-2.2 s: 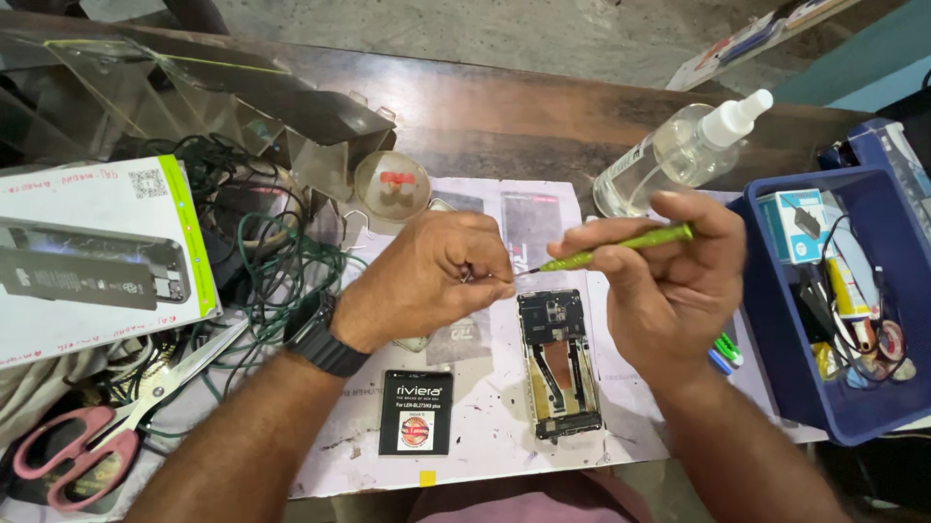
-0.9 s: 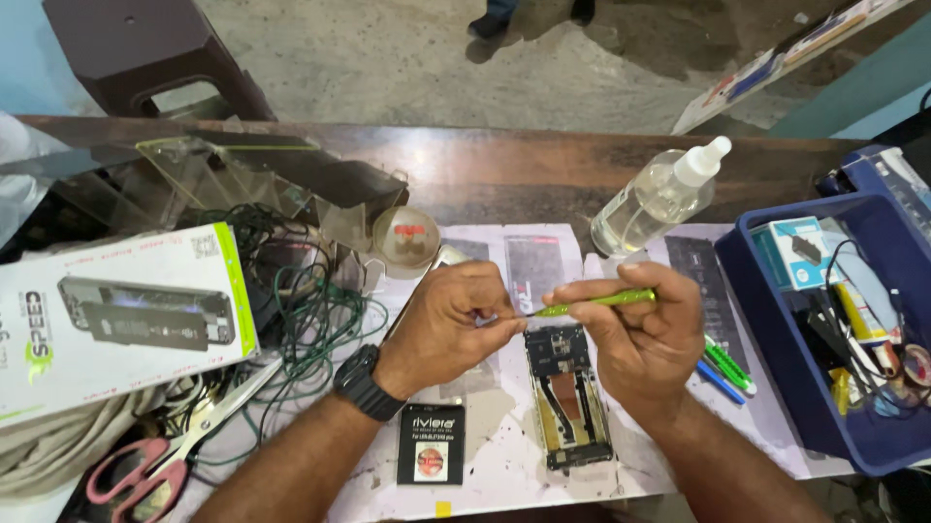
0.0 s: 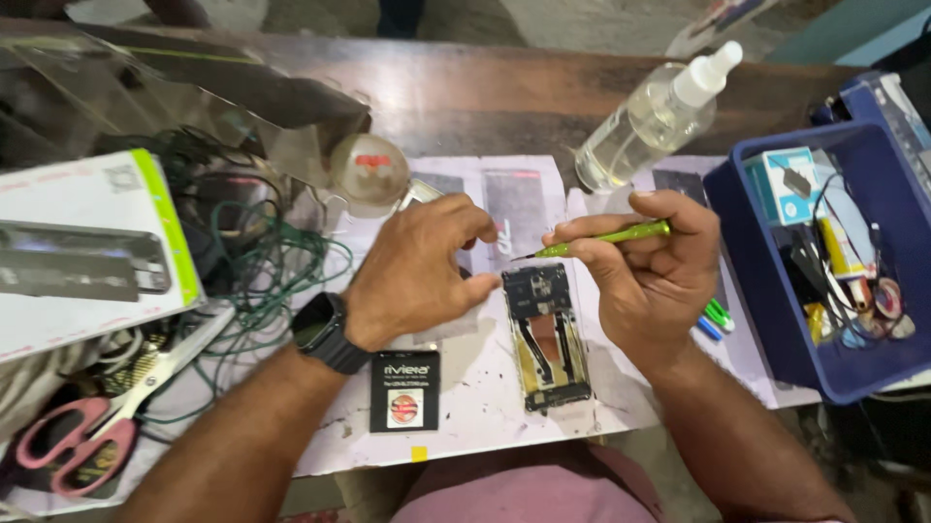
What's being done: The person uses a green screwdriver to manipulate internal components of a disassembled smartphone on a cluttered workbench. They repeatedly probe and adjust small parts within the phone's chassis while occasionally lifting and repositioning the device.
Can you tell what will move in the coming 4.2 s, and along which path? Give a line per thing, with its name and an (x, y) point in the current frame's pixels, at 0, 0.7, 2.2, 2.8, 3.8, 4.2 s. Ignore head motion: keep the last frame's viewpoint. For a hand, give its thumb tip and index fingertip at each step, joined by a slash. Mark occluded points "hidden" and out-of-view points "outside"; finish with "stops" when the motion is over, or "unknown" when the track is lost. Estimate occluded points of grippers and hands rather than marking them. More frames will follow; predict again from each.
green precision screwdriver: (592, 241) (567, 301) (532, 310) (545, 298) (567, 287) (585, 274)
left hand: (492, 279)/(487, 243) (459, 316)/(471, 303) (471, 322)/(470, 300) (473, 325)/(476, 304) (496, 312)/(485, 304) (509, 291)/(501, 284)
right hand: (587, 238)/(638, 204) (559, 307)/(598, 270) (521, 324)/(540, 277) (536, 313)/(569, 266) (563, 288)/(604, 250) (579, 276)/(627, 241)

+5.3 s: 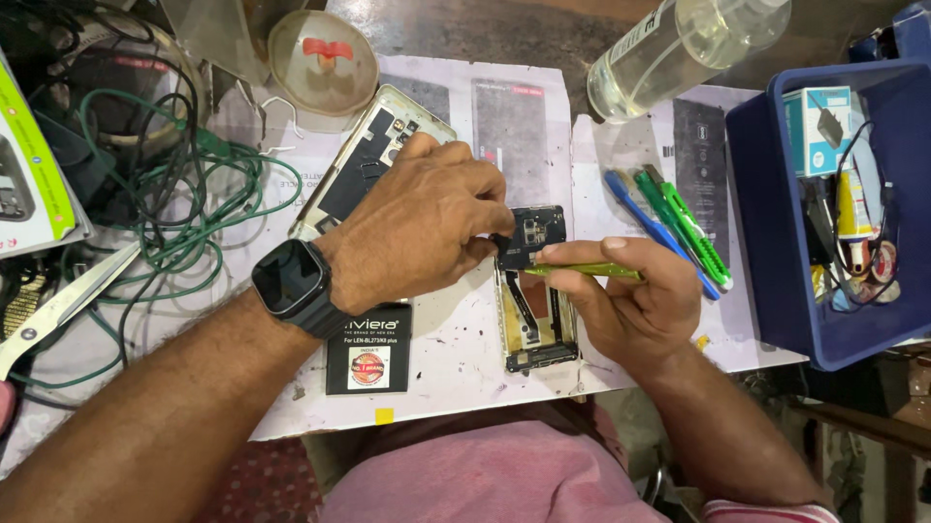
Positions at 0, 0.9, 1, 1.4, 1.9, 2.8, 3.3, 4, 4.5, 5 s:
green precision screwdriver: (580, 269) (570, 267) (573, 267) (620, 230) (623, 227) (623, 227) (630, 226) (640, 221) (637, 234) (655, 233)
left hand: (489, 251)/(505, 235) (486, 254)/(500, 236) (485, 252)/(500, 236) (488, 256)/(503, 241) (495, 252)/(507, 237) (489, 178)/(511, 192) (490, 179)/(511, 194) (482, 160)/(494, 182) (473, 144)/(493, 164) (470, 125)/(481, 155)
right hand: (561, 281)/(615, 245) (556, 275)/(606, 241) (563, 273)/(614, 236) (639, 220)/(661, 176) (650, 210)/(668, 168) (652, 206)/(666, 174) (658, 206)/(675, 174) (669, 205)/(690, 175) (639, 223)/(694, 196) (650, 225)/(720, 210)

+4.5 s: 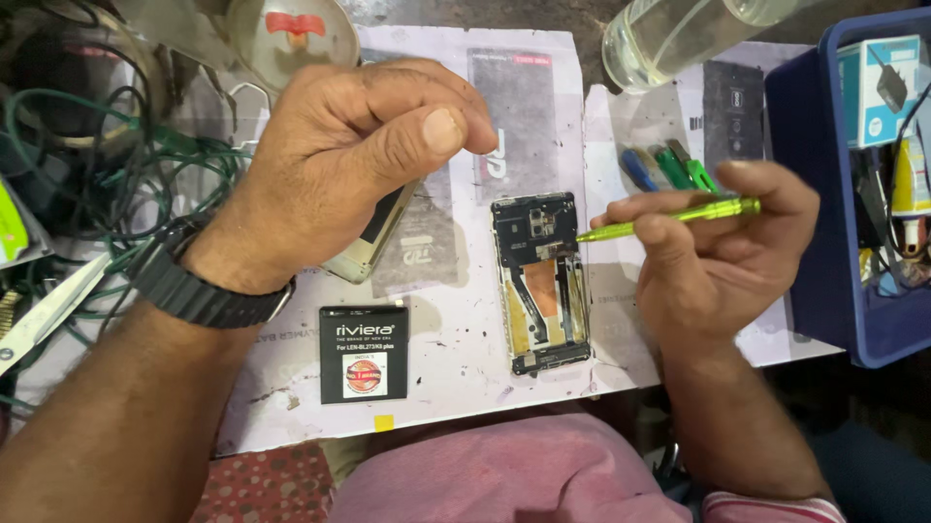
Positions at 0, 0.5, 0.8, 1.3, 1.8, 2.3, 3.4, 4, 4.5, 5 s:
green precision screwdriver: (656, 224) (677, 223) (692, 214) (679, 200) (597, 184) (603, 185) (613, 202) (624, 207) stops
left hand: (452, 132)/(482, 152) (449, 109)/(470, 140) (446, 118)/(470, 150) (481, 163)/(485, 166) (489, 180)/(491, 173) (490, 203)/(486, 189) (501, 244)/(497, 232) (502, 244)/(495, 236) (503, 249)/(494, 240) (506, 254)/(491, 244)
right hand: (659, 211)/(726, 179) (672, 213)/(756, 196) (691, 205)/(767, 186) (681, 191)/(738, 151) (579, 182)/(636, 127) (593, 182)/(652, 130) (612, 196)/(673, 141) (624, 203)/(684, 155) (623, 205)/(681, 157) (616, 209)/(681, 157)

